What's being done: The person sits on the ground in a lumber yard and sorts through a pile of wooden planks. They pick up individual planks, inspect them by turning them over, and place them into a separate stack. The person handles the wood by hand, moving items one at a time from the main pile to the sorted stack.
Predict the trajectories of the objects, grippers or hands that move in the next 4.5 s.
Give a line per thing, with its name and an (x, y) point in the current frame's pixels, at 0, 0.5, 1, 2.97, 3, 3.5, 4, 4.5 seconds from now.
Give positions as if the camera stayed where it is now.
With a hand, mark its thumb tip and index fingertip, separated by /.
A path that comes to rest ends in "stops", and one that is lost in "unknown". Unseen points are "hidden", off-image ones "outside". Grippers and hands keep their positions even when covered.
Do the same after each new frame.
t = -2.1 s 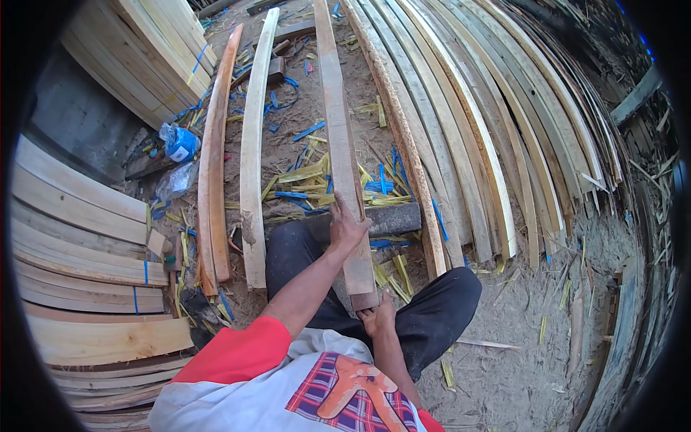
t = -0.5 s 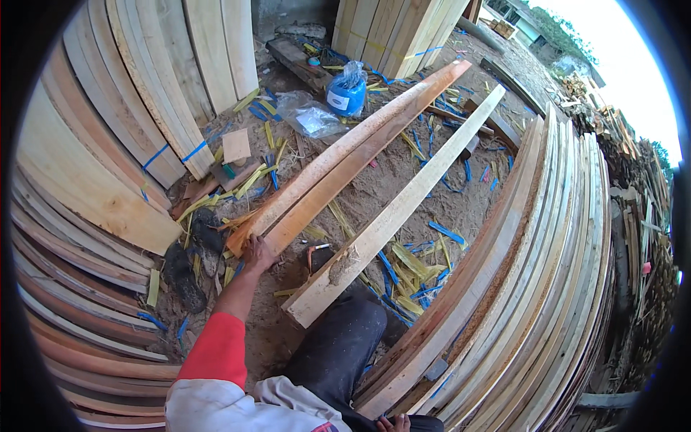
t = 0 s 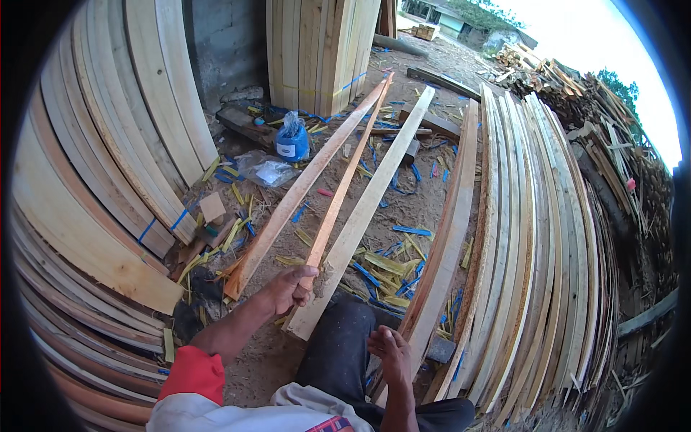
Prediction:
smooth orange plank: (347, 181) (397, 235) (396, 274) (438, 273) (437, 273) (448, 247) (456, 238) (456, 238)
left hand: (312, 270)/(309, 279) (382, 378)/(372, 393) (395, 298)/(405, 311) (424, 343)/(420, 304) (422, 346)/(418, 307) (425, 348)/(416, 311) (250, 292)/(230, 276) (258, 295)/(243, 280)
right hand: (391, 332)/(383, 329) (408, 342)/(378, 343) outside (406, 406)/(384, 399) (406, 404)/(383, 397) (413, 399)/(392, 393) (436, 406)/(431, 406) (445, 365)/(448, 363)

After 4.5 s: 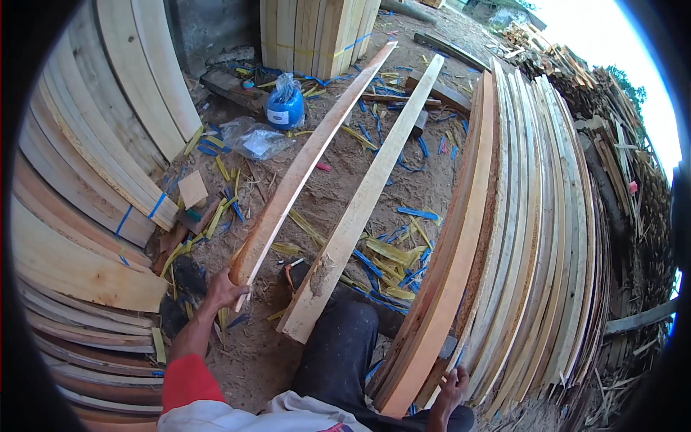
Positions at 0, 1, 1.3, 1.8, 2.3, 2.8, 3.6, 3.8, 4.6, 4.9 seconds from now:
reddish plank with rough bark face: (313, 151) (459, 301) (422, 289) (476, 300) (479, 284) (467, 273) (455, 293) (460, 298) (476, 273) (476, 273)
left hand: (249, 291)/(231, 272) (407, 295)/(405, 299) (414, 308)/(418, 313) (442, 344)/(435, 340) (451, 327)/(440, 313) (417, 358)/(407, 338) (402, 369)/(394, 349) (401, 372)/(394, 352) (387, 363)/(378, 347) (301, 317)/(285, 294)
right hand: (451, 370)/(453, 366) outside outside outside outside/(410, 426) (418, 374)/(411, 367) (401, 380)/(407, 370) (404, 386)/(408, 375) (413, 398)/(401, 390) (432, 402)/(427, 397)

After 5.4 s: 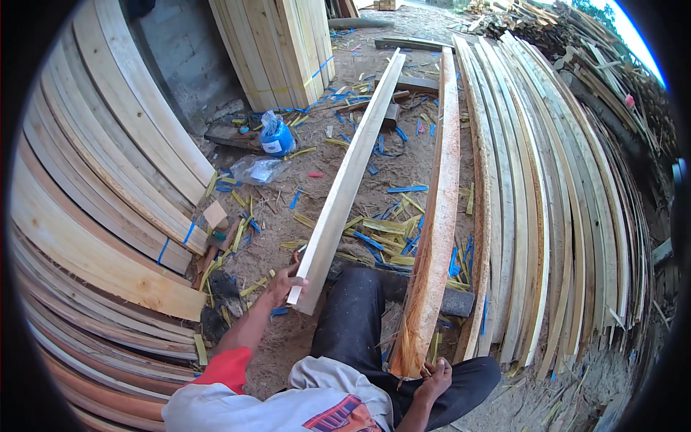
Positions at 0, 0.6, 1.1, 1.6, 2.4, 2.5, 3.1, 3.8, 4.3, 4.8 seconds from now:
pale plank with bark patch: (348, 173) (308, 155) (322, 167) (310, 168) (310, 168) (310, 168) (310, 168) (310, 168) (310, 171) (305, 167)
plain pale plank: (343, 214) (343, 214) (343, 214) (352, 171) (345, 175) (347, 175) (362, 175) (359, 192) stops
left hand: (301, 280)/(303, 267) (216, 256)/(229, 251) (263, 280)/(259, 281) (315, 308)/(303, 282) (294, 292)/(327, 284) (302, 297)/(326, 287) (327, 310)/(316, 294) (306, 308)/(300, 297) (267, 283)/(248, 270) (259, 280)/(240, 265)
right hand: (444, 361)/(441, 360) (440, 359)/(439, 359) (438, 364)/(437, 364) (433, 359)/(432, 358) (429, 356)/(428, 354) (429, 356)/(428, 355) (434, 357)/(432, 357) (439, 360)/(434, 360) (469, 364)/(469, 362) (462, 319)/(460, 318)

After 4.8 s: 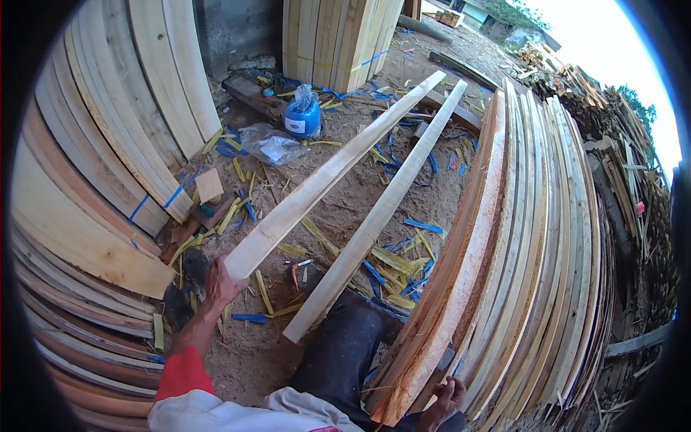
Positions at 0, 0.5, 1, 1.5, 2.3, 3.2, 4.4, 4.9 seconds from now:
pale plank with bark patch: (335, 171) (390, 199) (379, 194) (338, 176) (345, 171) stops
plain pale plank: (383, 211) (383, 211) (383, 211) (383, 211) (405, 213) (459, 287) (438, 274) (451, 307)
left hand: (245, 283)/(227, 260) (335, 325)/(319, 302) (306, 308)/(305, 306) (228, 267)/(233, 270) (338, 343)/(341, 377) (442, 330)/(443, 334) (447, 324)/(451, 280) (437, 341)/(441, 298)
right hand: (450, 383)/(447, 380) (358, 332)/(353, 319) (348, 348)/(343, 337) (343, 399)/(338, 391) (372, 345)/(353, 337) outside (413, 420)/(397, 411) (402, 422)/(379, 405)

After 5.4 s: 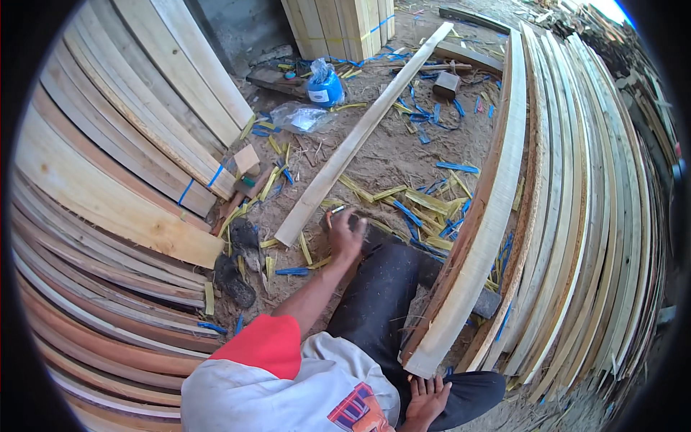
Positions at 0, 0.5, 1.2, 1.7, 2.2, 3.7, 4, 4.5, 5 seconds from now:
pale plank with bark patch: (360, 134) (362, 128) (402, 133) (447, 218) (468, 223) (492, 238) (496, 248) (499, 244) (498, 206)
left hand: (361, 225)/(350, 213) (297, 245)/(281, 231) (358, 235)/(353, 215) (438, 207)/(446, 214) (457, 244)/(457, 248) (476, 277)/(478, 227) (469, 292)/(471, 242) (472, 289)/(471, 239) (385, 257)/(377, 255)
right hand: (452, 385)/(436, 374) (475, 384)/(464, 381) (386, 206)/(378, 209) outside outside (434, 390)/(412, 373) (436, 381)/(413, 358) (437, 377)/(416, 356) (469, 412)/(469, 407)

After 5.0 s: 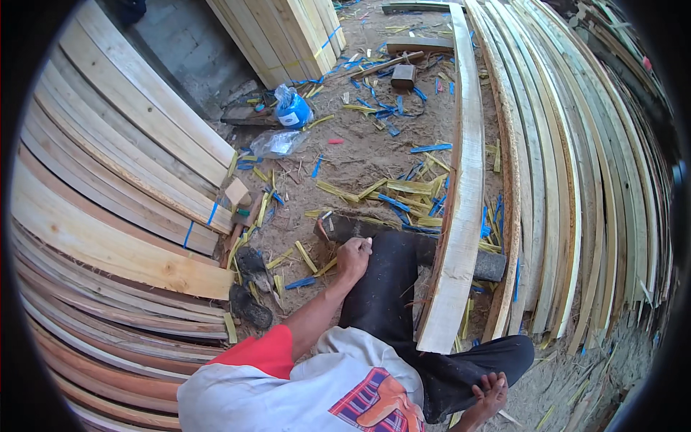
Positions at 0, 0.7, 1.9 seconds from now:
cigarette in a wooden holder: (321, 222) (321, 222) (358, 263)
left hand: (382, 243)/(376, 244) (343, 237)/(339, 242) (357, 265)/(375, 250)
right hand: (499, 381)/(500, 377) (504, 349)/(535, 343) (497, 340)/(532, 337)

